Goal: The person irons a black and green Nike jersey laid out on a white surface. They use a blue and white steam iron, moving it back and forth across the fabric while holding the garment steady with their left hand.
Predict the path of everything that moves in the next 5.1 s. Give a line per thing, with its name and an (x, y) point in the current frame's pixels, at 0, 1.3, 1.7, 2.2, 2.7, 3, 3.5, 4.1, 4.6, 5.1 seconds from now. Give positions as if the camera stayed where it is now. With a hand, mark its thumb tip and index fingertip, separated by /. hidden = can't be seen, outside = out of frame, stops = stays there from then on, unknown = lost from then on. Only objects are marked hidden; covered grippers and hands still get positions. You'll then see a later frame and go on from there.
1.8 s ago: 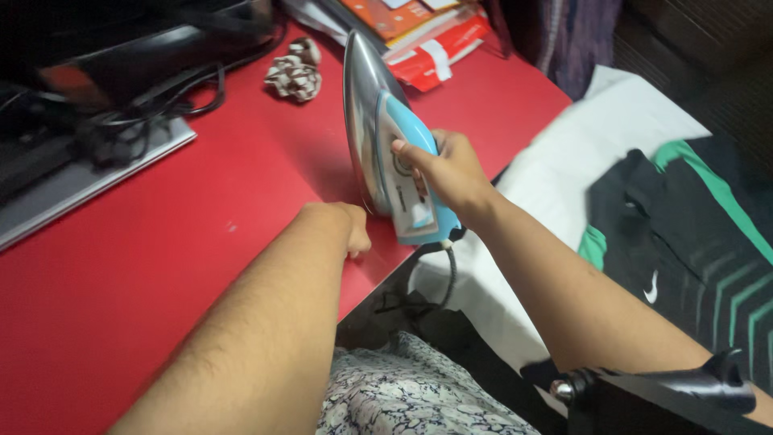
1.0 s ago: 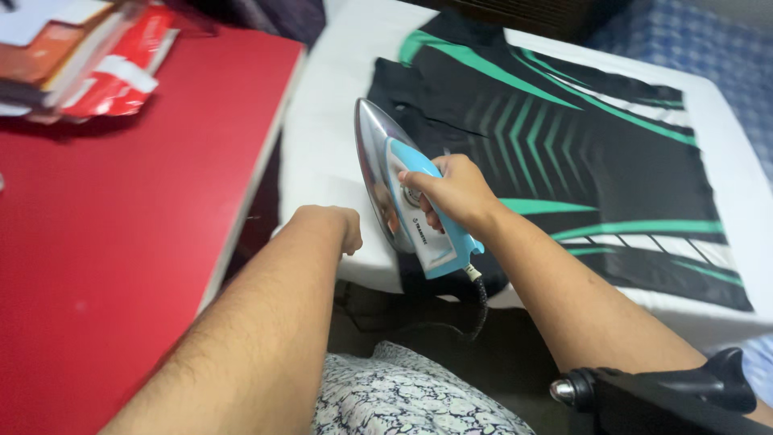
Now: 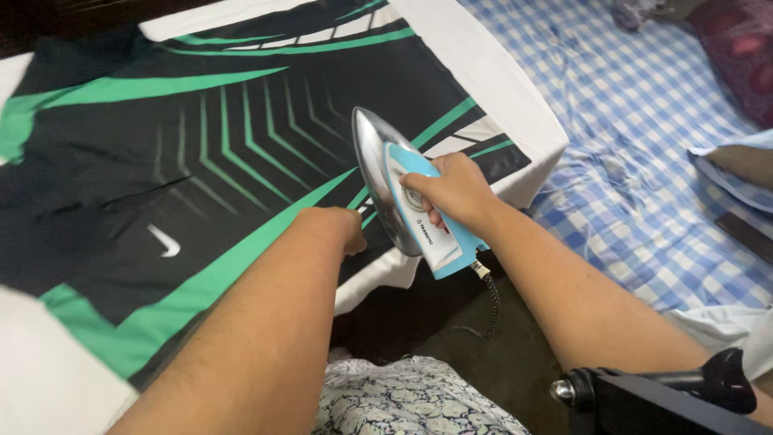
blue and white steam iron: (414, 199) (507, 164) (513, 161) (545, 164) (512, 222) (510, 227) (490, 237) (498, 231) (519, 195) (527, 236)
left hand: (351, 250)/(345, 251) (400, 234)/(395, 233) (423, 226)/(417, 223) (426, 233)/(421, 230) (406, 255)/(399, 253) (402, 257)/(399, 253) (418, 236)/(414, 234) (412, 244)/(409, 242) (415, 251)/(410, 249) (417, 254)/(411, 252)
right hand: (407, 182)/(425, 201) (501, 156)/(511, 169) (509, 147)/(521, 163) (539, 158)/(555, 172) (510, 218)/(514, 224) (502, 216)/(517, 230) (482, 225)/(492, 232) (486, 218)/(503, 235) (508, 178)/(529, 197) (521, 226)/(540, 239)

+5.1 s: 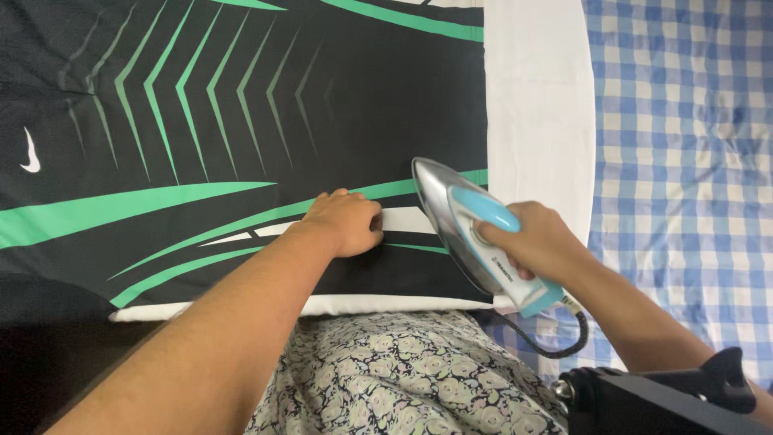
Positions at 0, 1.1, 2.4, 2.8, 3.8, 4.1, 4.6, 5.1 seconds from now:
blue and white steam iron: (484, 238) (487, 210) (445, 249) (415, 241) (388, 259) (380, 240) (373, 238) (352, 236)
left hand: (376, 236)/(370, 233) (374, 225)/(371, 225) (330, 238)/(327, 237) (310, 242)/(307, 241) (277, 247)/(276, 247) (266, 245)/(264, 247) (251, 253)/(249, 252) (237, 245)/(234, 244)
right hand: (480, 228)/(496, 244) (480, 194)/(498, 218) (436, 249)/(451, 245) (407, 237)/(429, 236) (395, 275)/(402, 247) (375, 242)/(398, 228) (365, 241)/(386, 232) (343, 236)/(364, 220)

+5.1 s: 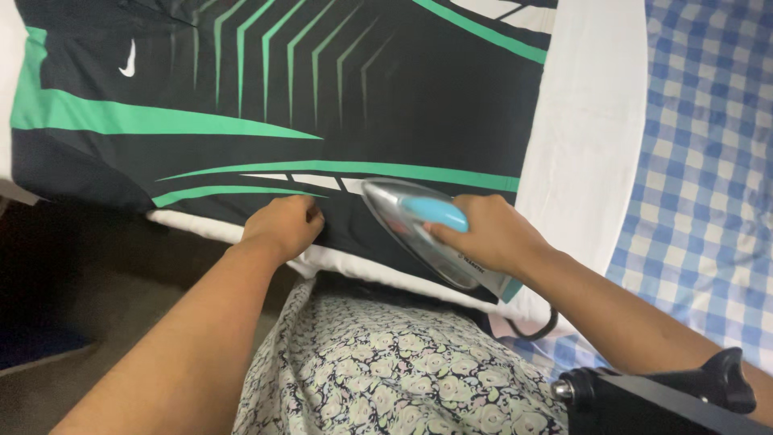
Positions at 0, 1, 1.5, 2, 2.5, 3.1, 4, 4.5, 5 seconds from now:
blue and white steam iron: (436, 233) (441, 238) (460, 193) (424, 229) (414, 206) (409, 204) (447, 193) (446, 205) (478, 206)
left hand: (317, 218)/(312, 217) (298, 200)/(295, 201) (304, 196)/(302, 195) (305, 198)/(302, 198) (302, 197)/(303, 197) (289, 197)/(287, 196) (282, 197)/(280, 196) (328, 185)/(326, 182) (364, 200)/(359, 198)
right hand: (430, 231)/(448, 220) (447, 250)/(456, 230) (452, 175)/(472, 192) (430, 236)/(437, 223) (409, 201)/(431, 200) (398, 199)/(416, 199) (441, 175)/(460, 187) (438, 188)/(455, 201) (473, 186)/(493, 202)

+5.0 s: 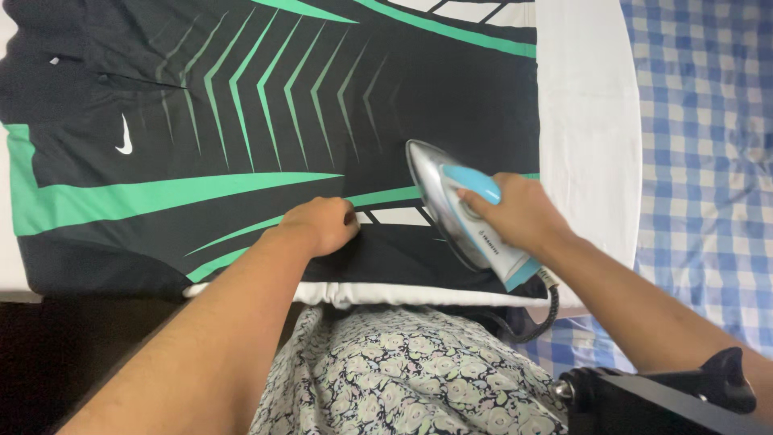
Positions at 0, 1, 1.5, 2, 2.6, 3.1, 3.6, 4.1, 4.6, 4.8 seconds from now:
blue and white steam iron: (470, 214) (523, 233) (557, 220) (583, 241) (561, 245) (535, 212) (482, 193) (495, 191) (524, 189) (529, 192)
left hand: (353, 226)/(348, 223) (357, 230)/(352, 233) (386, 231)/(379, 232) (412, 232)/(405, 233) (415, 212)/(411, 216) (402, 206)/(397, 208) (394, 210)/(388, 205) (395, 208)/(390, 202) (398, 209)/(396, 207) (400, 207)/(397, 205)
right hand: (461, 195)/(484, 207) (519, 208)/(538, 238) (553, 195)/(570, 226) (592, 212)/(591, 243) (567, 222)/(574, 255) (534, 184)/(547, 218) (470, 169)/(493, 194) (487, 168)/(512, 185) (521, 165)/(541, 189) (529, 164)/(548, 188)

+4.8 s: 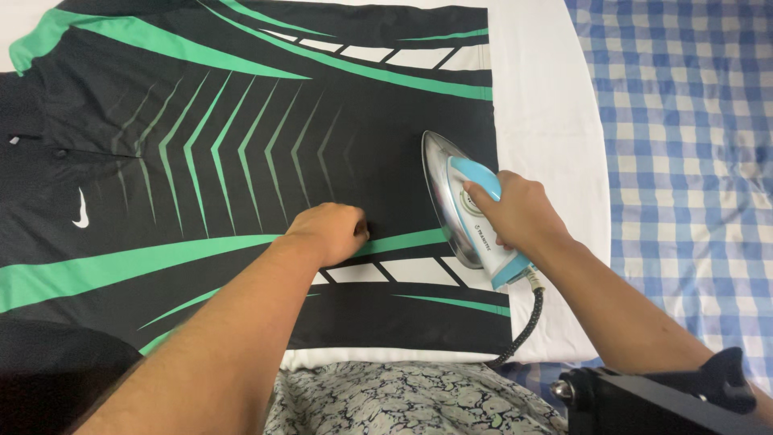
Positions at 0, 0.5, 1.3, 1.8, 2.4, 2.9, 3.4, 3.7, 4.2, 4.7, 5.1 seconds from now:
blue and white steam iron: (472, 210) (485, 210) (504, 207) (501, 185) (483, 176) (489, 166) (443, 178) (471, 139) (467, 147) (477, 120) (476, 104)
left hand: (359, 235)/(359, 234) (367, 230)/(364, 230) (378, 227)/(375, 228) (375, 227)/(372, 226) (359, 205)/(354, 206) (361, 205)/(359, 206) (356, 210)/(352, 211) (357, 204)/(355, 209) (384, 157)/(373, 163) (400, 155)/(395, 157) (399, 153)/(393, 155)
right hand: (467, 186)/(491, 205) (479, 187)/(500, 207) (501, 181)/(521, 207) (497, 155)/(518, 186) (477, 151)/(497, 180) (483, 138)/(496, 168) (438, 164)/(452, 172) (462, 116)/(475, 133) (461, 125)/(468, 143) (474, 94)/(487, 113) (475, 73)/(489, 96)

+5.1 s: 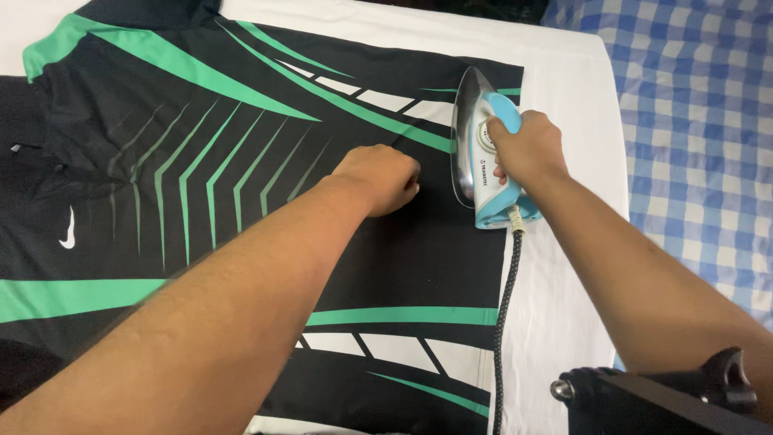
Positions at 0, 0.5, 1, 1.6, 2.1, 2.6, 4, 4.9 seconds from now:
blue and white steam iron: (490, 150) (502, 147) (510, 147) (509, 144) (517, 158) (445, 212) (504, 134) (554, 147)
left hand: (411, 189)/(407, 190) (403, 191)/(397, 196) (413, 196)/(407, 201) (400, 193)/(398, 196) (397, 196)/(392, 199) (390, 204)/(380, 203) (405, 195)/(403, 195) (404, 201)/(403, 204)
right hand: (491, 122)/(503, 144) (503, 116)/(522, 138) (514, 114)/(532, 138) (517, 109)/(530, 135) (517, 125)/(525, 149) (445, 196)/(461, 199) (505, 102)/(527, 124) (557, 120)/(580, 146)

